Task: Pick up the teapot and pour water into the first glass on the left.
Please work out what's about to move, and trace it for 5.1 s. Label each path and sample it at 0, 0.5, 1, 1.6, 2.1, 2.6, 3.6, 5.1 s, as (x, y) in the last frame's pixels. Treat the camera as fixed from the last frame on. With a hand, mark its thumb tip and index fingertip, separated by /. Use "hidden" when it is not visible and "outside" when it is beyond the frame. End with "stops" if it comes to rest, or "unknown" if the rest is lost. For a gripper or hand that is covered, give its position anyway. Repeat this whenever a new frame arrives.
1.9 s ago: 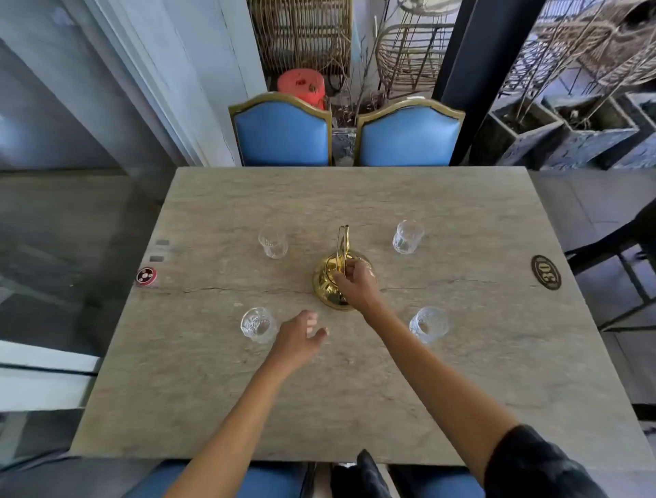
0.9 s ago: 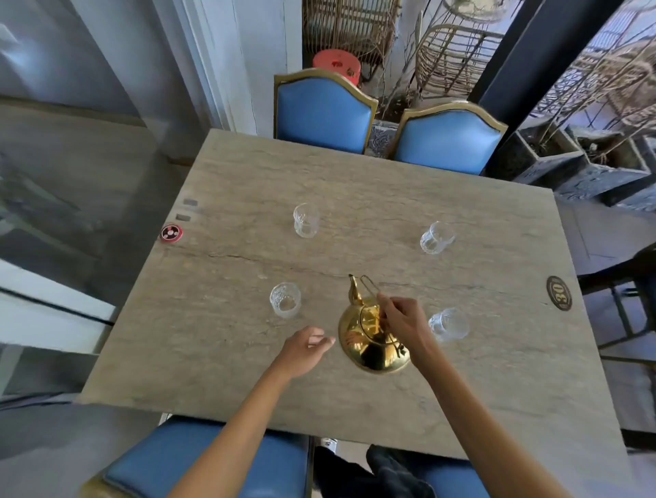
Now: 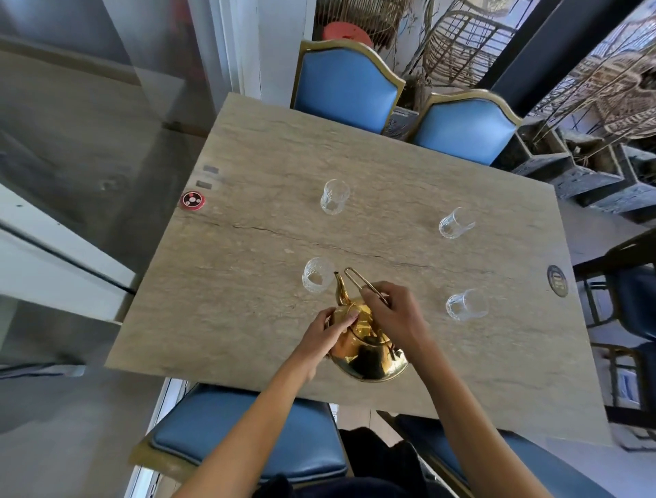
gold metal teapot: (366, 342) (369, 333) (369, 333) (373, 339) (375, 339) (381, 341) (381, 342) (413, 274)
left hand: (357, 311)/(344, 310) (355, 301)/(345, 310) (349, 301)/(343, 313) (352, 304)/(346, 317) (354, 305)/(347, 317) (357, 307)/(350, 318) (358, 306)/(351, 319) (406, 250)/(372, 254)
right hand: (364, 288)/(360, 299) (360, 278)/(355, 288) (354, 276)/(352, 286) (356, 279)/(352, 282) (358, 278)/(353, 279) (363, 279)/(358, 278) (361, 279)/(357, 285) (421, 228)/(419, 248)

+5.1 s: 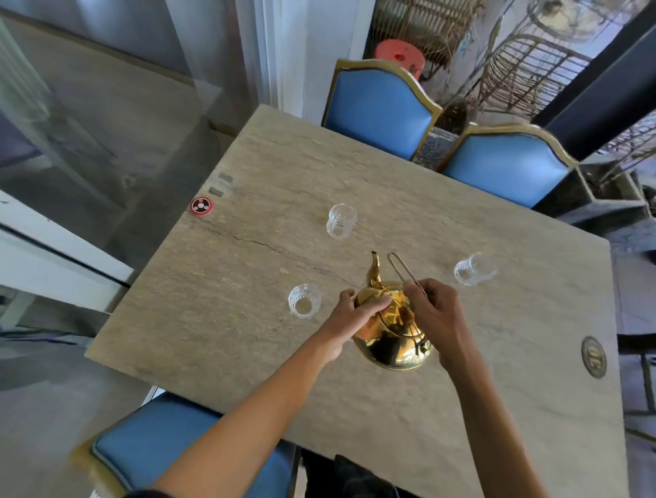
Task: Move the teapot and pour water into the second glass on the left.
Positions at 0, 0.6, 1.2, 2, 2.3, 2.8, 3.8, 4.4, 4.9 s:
gold metal teapot: (394, 328) (393, 266) (388, 263) (387, 267) (386, 265) (390, 265) (393, 261) (393, 261) (376, 270)
left hand: (391, 298)/(362, 293) (379, 237)/(364, 254) (373, 225)/(363, 255) (370, 231)/(364, 260) (370, 230)/(363, 259) (371, 232)/(367, 260) (375, 227)/(367, 255) (376, 227)/(368, 255) (369, 239)/(356, 262)
right hand: (407, 280)/(403, 301) (388, 206)/(387, 223) (375, 204)/(379, 221) (374, 207)/(379, 225) (373, 206)/(378, 224) (375, 206)/(381, 222) (377, 200)/(382, 218) (375, 200)/(383, 216) (373, 221)/(374, 240)

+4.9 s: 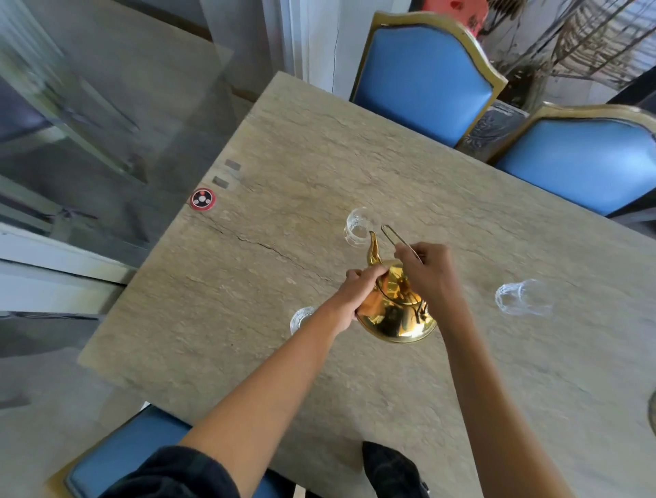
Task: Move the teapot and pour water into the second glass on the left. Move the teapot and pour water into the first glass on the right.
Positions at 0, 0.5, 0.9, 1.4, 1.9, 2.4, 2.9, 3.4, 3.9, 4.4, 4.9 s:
gold metal teapot: (397, 302) (424, 320) (489, 425) outside outside outside outside outside stops
left hand: (392, 261)/(374, 280) (431, 287)/(394, 267) (501, 384)/(454, 329) outside/(486, 462) outside outside outside outside outside outside outside
right hand: (399, 244)/(398, 266) (463, 271)/(453, 303) (575, 391)/(544, 420) outside outside outside outside outside outside stops

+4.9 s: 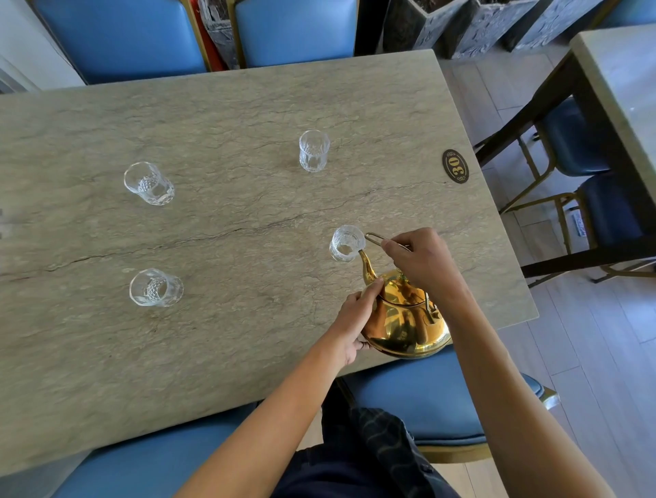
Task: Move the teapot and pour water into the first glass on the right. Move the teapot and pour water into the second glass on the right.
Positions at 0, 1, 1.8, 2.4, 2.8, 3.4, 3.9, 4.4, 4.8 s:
gold metal teapot: (405, 315) (392, 317) (400, 239) (380, 159) (375, 171) (376, 169) (380, 165) (383, 160) (385, 158)
left hand: (381, 280)/(381, 298) (382, 280)/(369, 293) (388, 216)/(360, 215) (369, 133)/(352, 155) (361, 150)/(350, 175) (355, 150)/(353, 176) (357, 145)/(356, 172) (360, 139)/(361, 167) (362, 137)/(361, 166)
right hand: (386, 240)/(388, 254) (388, 253)/(387, 270) (411, 161)/(411, 191) (364, 87)/(374, 115) (345, 111)/(356, 129) (337, 111)/(346, 127) (336, 105)/(345, 120) (337, 99)/(349, 115) (338, 96)/(350, 111)

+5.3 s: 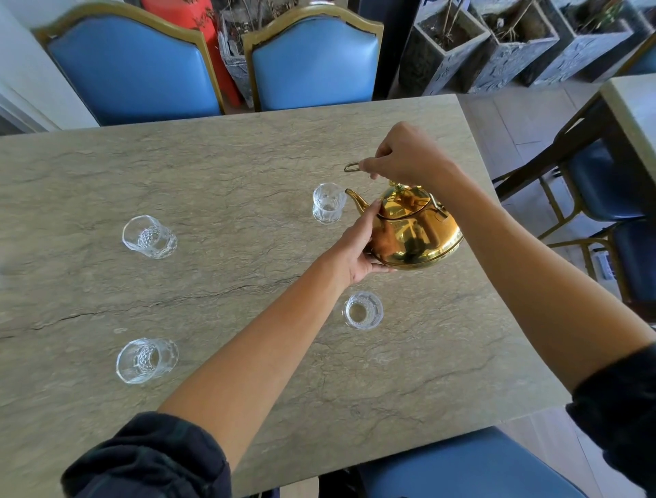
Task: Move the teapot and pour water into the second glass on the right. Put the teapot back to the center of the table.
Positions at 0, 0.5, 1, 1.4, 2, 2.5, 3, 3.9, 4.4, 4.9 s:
gold metal teapot: (412, 227) (414, 226) (415, 226) (415, 226) (399, 239) (400, 231) (342, 280) (240, 375) (246, 326) (243, 291)
left hand: (385, 203)/(386, 229) (387, 203)/(387, 229) (386, 203)/(386, 229) (386, 202)/(387, 229) (381, 212)/(373, 233) (379, 205)/(358, 215) (319, 230)/(306, 228) (227, 363)/(230, 364) (245, 319)/(242, 329) (240, 283)/(243, 293)
right hand: (361, 161)/(372, 176) (360, 161)/(372, 175) (360, 160)/(372, 173) (359, 159)/(371, 172) (366, 184)/(377, 199) (387, 165)/(395, 191) (334, 203)/(327, 229) (242, 348)/(234, 351) (243, 309)/(239, 311) (236, 269)/(234, 274)

